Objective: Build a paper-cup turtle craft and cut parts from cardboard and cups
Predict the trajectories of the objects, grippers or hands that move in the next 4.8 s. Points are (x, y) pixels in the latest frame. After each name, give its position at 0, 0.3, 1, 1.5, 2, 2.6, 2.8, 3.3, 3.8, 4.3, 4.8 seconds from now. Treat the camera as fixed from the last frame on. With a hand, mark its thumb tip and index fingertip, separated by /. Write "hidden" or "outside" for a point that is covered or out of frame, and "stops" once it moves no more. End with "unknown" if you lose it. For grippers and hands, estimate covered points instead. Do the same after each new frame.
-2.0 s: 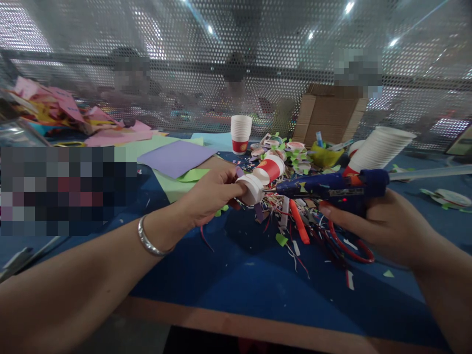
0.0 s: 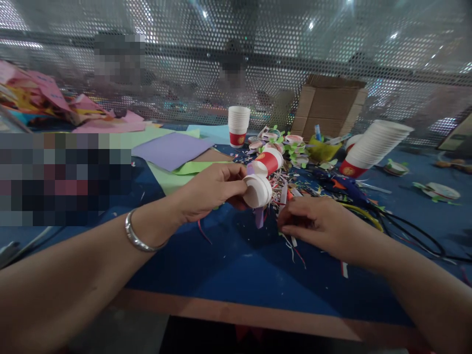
white paper-cup turtle body with purple strip: (257, 191) (261, 198) (265, 201) (265, 200) (257, 185) (219, 149) (220, 148) (230, 167) (244, 190) stops
small green paper turtle leg: (284, 211) (286, 204) (283, 201) (282, 202) (275, 187) (234, 151) (235, 150) (241, 176) (259, 202) stops
small green paper turtle leg: hidden hidden hidden hidden hidden hidden hidden (243, 191) (257, 183) stops
left hand: (251, 188)/(253, 188) (261, 201)/(260, 195) (266, 207)/(263, 198) (268, 205)/(266, 199) (258, 188)/(260, 183) (215, 143)/(218, 148) (214, 143)/(217, 148) (228, 158)/(229, 167) (243, 186)/(244, 190) (244, 185)/(244, 190) (240, 183)/(243, 185)
right hand: (283, 227)/(282, 232) (286, 202)/(288, 204) (285, 199)/(284, 202) (284, 199)/(281, 199) (294, 185)/(287, 193) (225, 197)/(229, 198) (221, 200)/(225, 201) (253, 193)/(252, 195) (271, 191)/(262, 185) (272, 192)/(260, 182) (270, 189)/(263, 176)

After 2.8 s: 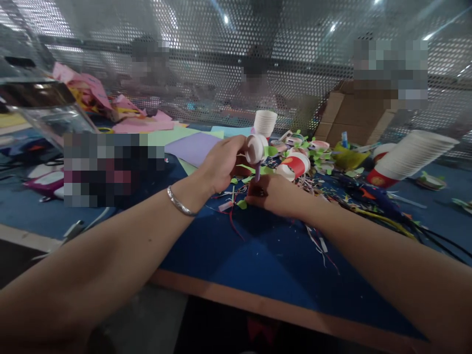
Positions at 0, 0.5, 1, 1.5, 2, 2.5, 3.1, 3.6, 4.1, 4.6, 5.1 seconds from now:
white paper-cup turtle body with purple strip: (256, 148) (265, 167) (278, 190) (279, 189) (278, 187) (279, 190) (293, 196) (280, 169) (281, 179) (285, 178) (288, 185)
blue hot glue gun: (372, 196) (372, 196) (372, 196) (372, 196) (372, 196) (372, 196) (372, 196) (372, 196) (372, 196) (408, 176) hidden
small green paper turtle leg: (271, 151) (276, 176) (294, 202) (295, 201) (293, 201) (291, 207) hidden hidden hidden hidden hidden
small green paper turtle leg: hidden (284, 191) (297, 184) (297, 183) (302, 182) (297, 184) hidden hidden hidden hidden hidden
left hand: (251, 143)/(253, 148) (263, 158)/(264, 167) (277, 186)/(278, 190) (279, 185)/(279, 190) (275, 182)/(278, 185) (279, 181)/(284, 185) (300, 187)/(294, 161) (280, 165)/(275, 162) (281, 177)/(280, 168) (281, 180)/(279, 168) (292, 187)/(289, 174)
right hand: (248, 198)/(251, 199) (289, 193)/(287, 195) (309, 193)/(299, 186) (310, 194)/(298, 183) (310, 190)/(303, 177) (301, 188)/(296, 182) (302, 187)/(299, 174) (338, 175)/(337, 176) (379, 199)/(386, 199) (380, 189)/(388, 181) (428, 164)/(435, 177)

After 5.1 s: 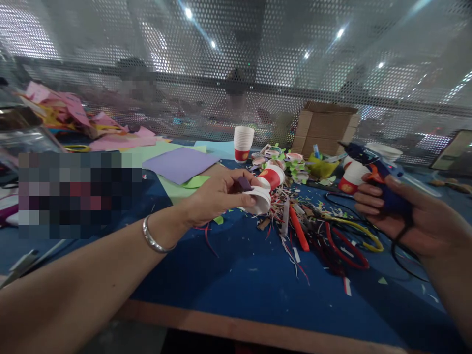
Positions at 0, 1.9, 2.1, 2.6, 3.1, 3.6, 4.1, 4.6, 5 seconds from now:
white paper-cup turtle body with purple strip: (257, 201) (256, 210) (255, 209) (256, 205) (257, 199) (258, 201) (257, 203) (256, 203) (253, 198)
blue hot glue gun: (375, 167) hidden (336, 202) (352, 198) (353, 201) (346, 203) (346, 204) (342, 203) (350, 185)
left hand: (260, 202)/(258, 190) (254, 209)/(258, 190) (254, 209)/(257, 192) (256, 205)/(256, 186) (255, 199)/(254, 185) (256, 202)/(256, 189) (255, 204)/(256, 191) (254, 205)/(256, 191) (248, 195)/(254, 184)

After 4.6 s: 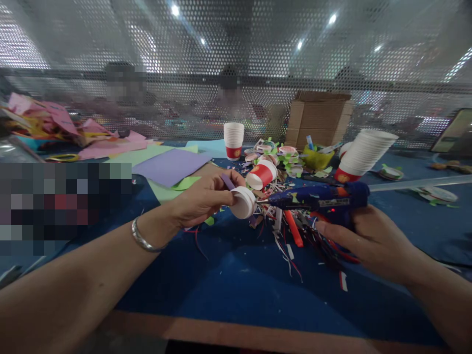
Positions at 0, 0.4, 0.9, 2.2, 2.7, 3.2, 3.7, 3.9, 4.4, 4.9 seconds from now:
white paper-cup turtle body with purple strip: (243, 203) (238, 197) (216, 180) (211, 176) (215, 184) (216, 186) (216, 186) (215, 186) (195, 162) (187, 158)
blue hot glue gun: (327, 198) (340, 176) hidden (341, 199) stops
small green paper turtle leg: (209, 220) (209, 220) (209, 220) hidden (232, 187) (228, 188) (226, 188) (225, 188) hidden hidden
left hand: (241, 204)/(242, 190) (232, 195)/(238, 182) (209, 172)/(216, 160) (206, 169)/(210, 160) (213, 177)/(217, 171) (215, 181)/(218, 177) (216, 181)/(219, 176) (215, 181)/(217, 176) (190, 157)/(188, 153) (181, 150)/(178, 148)
right hand: (315, 220)/(316, 234) (326, 189)/(343, 205) unknown

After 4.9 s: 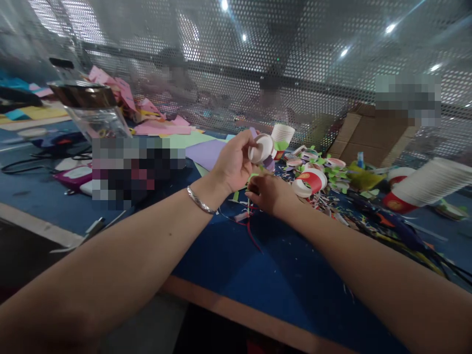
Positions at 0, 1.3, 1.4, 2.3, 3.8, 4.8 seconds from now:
white paper-cup turtle body with purple strip: (261, 149) (289, 209) (289, 210) (290, 213) (304, 188) (292, 239)
left hand: (258, 141)/(256, 139) (300, 204)/(310, 183) (299, 205)/(312, 184) (303, 208)/(312, 186) (307, 189)/(296, 168) (306, 245)/(300, 208)
right hand: (249, 192)/(251, 193) (313, 224)/(315, 220) (311, 225)/(313, 219) (311, 225)/(311, 219) (322, 194)/(313, 194) (305, 227)/(307, 232)

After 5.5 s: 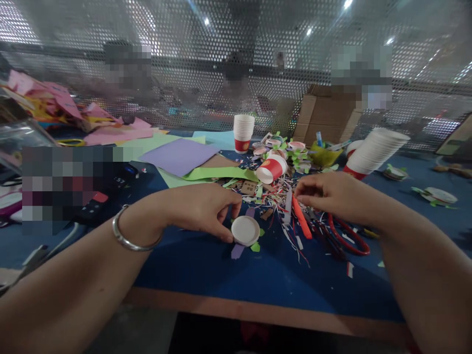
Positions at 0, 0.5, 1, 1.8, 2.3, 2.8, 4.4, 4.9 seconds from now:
orange-red marker pen: (302, 217) (294, 223) (285, 220) (265, 211) (265, 213) (267, 216) hidden hidden
left hand: (233, 244)/(233, 222) (242, 245)/(254, 217) (246, 249)/(257, 222) (243, 246)/(254, 223) (244, 246)/(252, 224) (244, 246)/(252, 222) (213, 196)/(214, 198) (221, 184)/(222, 184)
right hand: (296, 198)/(298, 202) (304, 219)/(297, 222) unknown

